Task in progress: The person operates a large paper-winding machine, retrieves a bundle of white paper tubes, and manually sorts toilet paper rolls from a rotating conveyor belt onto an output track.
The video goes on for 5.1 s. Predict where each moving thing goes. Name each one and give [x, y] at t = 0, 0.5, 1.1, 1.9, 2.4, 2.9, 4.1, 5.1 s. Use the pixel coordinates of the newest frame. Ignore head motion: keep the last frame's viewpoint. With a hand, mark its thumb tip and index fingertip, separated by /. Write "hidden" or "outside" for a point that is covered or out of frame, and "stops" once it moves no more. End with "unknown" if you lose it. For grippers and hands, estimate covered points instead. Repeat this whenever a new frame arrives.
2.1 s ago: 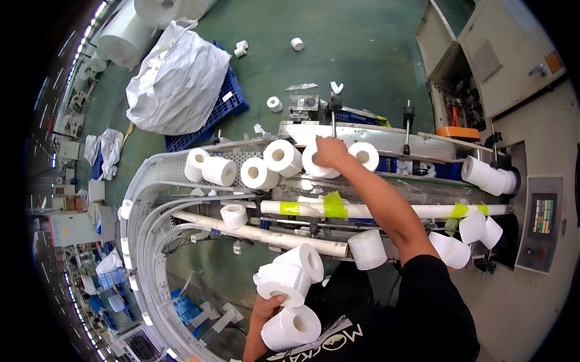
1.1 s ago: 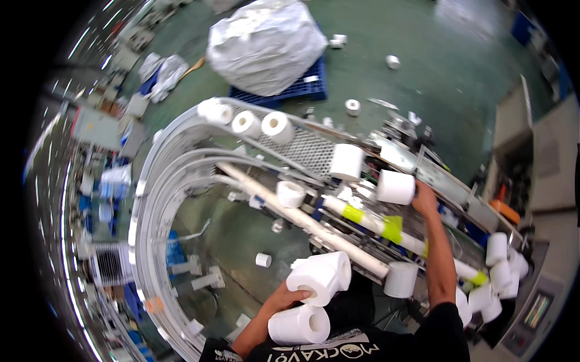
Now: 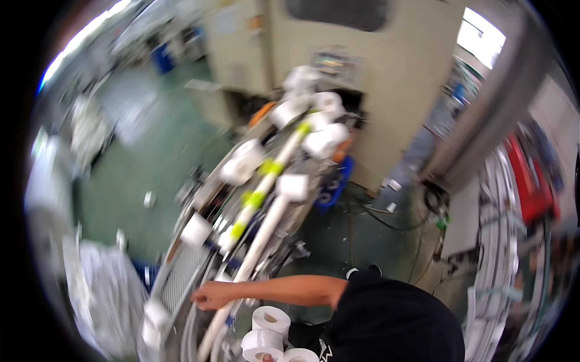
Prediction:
bunch of white toilet paper rolls: [270, 342] [428, 209] [470, 137] [451, 73] [438, 54] [436, 47] [424, 33] [403, 24]
left hand: [275, 327]/[270, 316] [429, 201]/[420, 199] [473, 132]/[473, 138] [455, 73]/[457, 78] [438, 53]/[439, 56] [436, 46]/[437, 49] [423, 32]/[423, 34] [402, 23]/[402, 24]
right hand: [207, 305]/[201, 301] [454, 193]/[443, 190] [478, 153]/[470, 151] [461, 111]/[460, 112] [446, 64]/[446, 65] [448, 72]/[448, 72] [431, 44]/[431, 45] [399, 18]/[398, 19]

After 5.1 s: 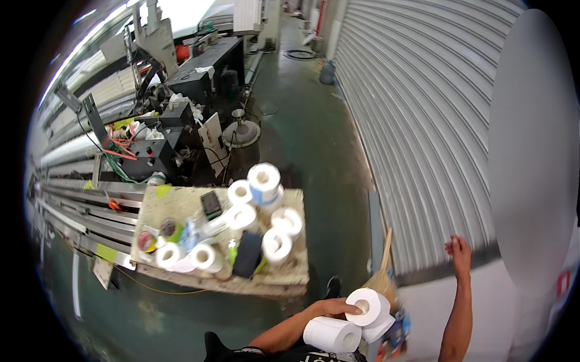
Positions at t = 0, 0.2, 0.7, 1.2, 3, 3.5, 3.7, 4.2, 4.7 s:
bunch of white toilet paper rolls: [352, 322] [383, 251] [345, 141] [313, 101] [391, 312] outside outside hidden hidden
left hand: [357, 314]/[367, 308] [386, 240]/[391, 239] [338, 132]/[338, 137] [310, 98]/[306, 105] [405, 319]/[389, 325] outside outside unknown
right hand: [456, 239]/[451, 238] [427, 169]/[422, 171] [331, 75]/[327, 76] [255, 28]/[255, 29] [367, 354]/[364, 360] outside outside unknown

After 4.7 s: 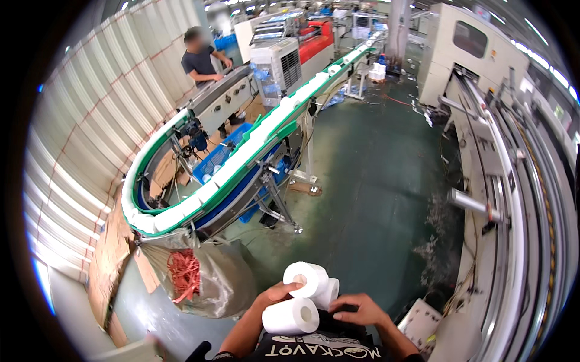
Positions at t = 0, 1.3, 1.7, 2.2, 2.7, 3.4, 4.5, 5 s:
bunch of white toilet paper rolls: [301, 297] [347, 89] [346, 93] [338, 103] [336, 106] [350, 95] [357, 161] [280, 259]
white toilet paper roll: hidden [333, 74] [321, 79] hidden hidden hidden hidden hidden
left hand: [302, 284]/[308, 280] [341, 85]/[337, 95] [340, 90]/[337, 98] [333, 100]/[327, 111] [331, 105]/[327, 113] [346, 93]/[345, 98] [356, 165]/[350, 172] [275, 272]/[275, 269]
right hand: [339, 315]/[334, 305] [333, 75]/[331, 73] [318, 78]/[313, 77] [299, 109]/[284, 101] [297, 105]/[292, 99] [327, 82]/[324, 86] [325, 152]/[322, 158] [170, 207]/[161, 203]

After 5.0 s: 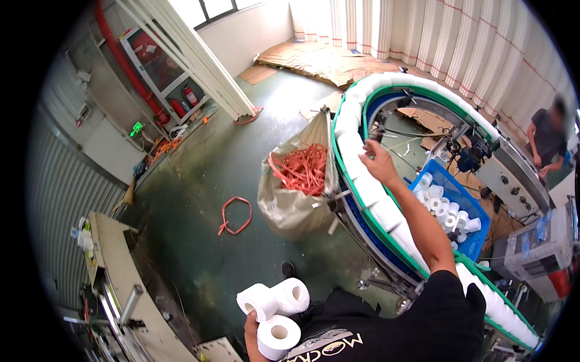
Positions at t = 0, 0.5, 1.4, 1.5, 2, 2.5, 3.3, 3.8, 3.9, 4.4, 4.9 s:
bunch of white toilet paper rolls: [274, 315] [242, 216] [246, 201] [245, 203] [245, 198] [245, 193] hidden hidden hidden [328, 296] outside
white toilet paper roll: hidden [351, 96] [351, 96] [347, 96] [350, 96] [345, 99] [353, 88] [355, 77] [359, 98] outside outside
left hand: [253, 312]/[267, 303] [226, 217]/[234, 217] [229, 191]/[243, 200] [228, 192]/[243, 201] unknown
right hand: [361, 159]/[367, 143] [351, 107]/[359, 101] [356, 101]/[361, 105] [351, 104]/[358, 105] [352, 107]/[358, 104] [352, 118]/[356, 112] [362, 101]/[367, 100] [369, 99]/[368, 98] [369, 133]/[373, 127] outside/[379, 359] outside

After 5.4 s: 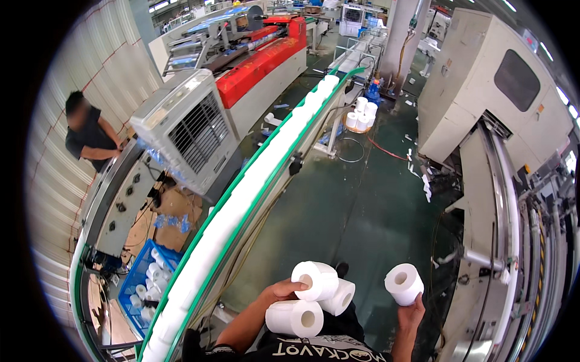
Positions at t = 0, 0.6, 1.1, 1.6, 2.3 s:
bunch of white toilet paper rolls: [310, 298] [343, 137] [347, 101] [356, 96] [360, 99]
white toilet paper roll: [404, 284] [370, 70] [342, 68] [338, 63] [338, 63]
left hand: [307, 286]/[316, 279] [333, 129]/[334, 133] [339, 95]/[334, 105] [350, 90]/[343, 103] [357, 94]/[348, 106]
right hand: [422, 291]/[416, 281] [380, 77]/[376, 78] [342, 72]/[342, 76] [340, 90]/[332, 83] [334, 93]/[320, 86]

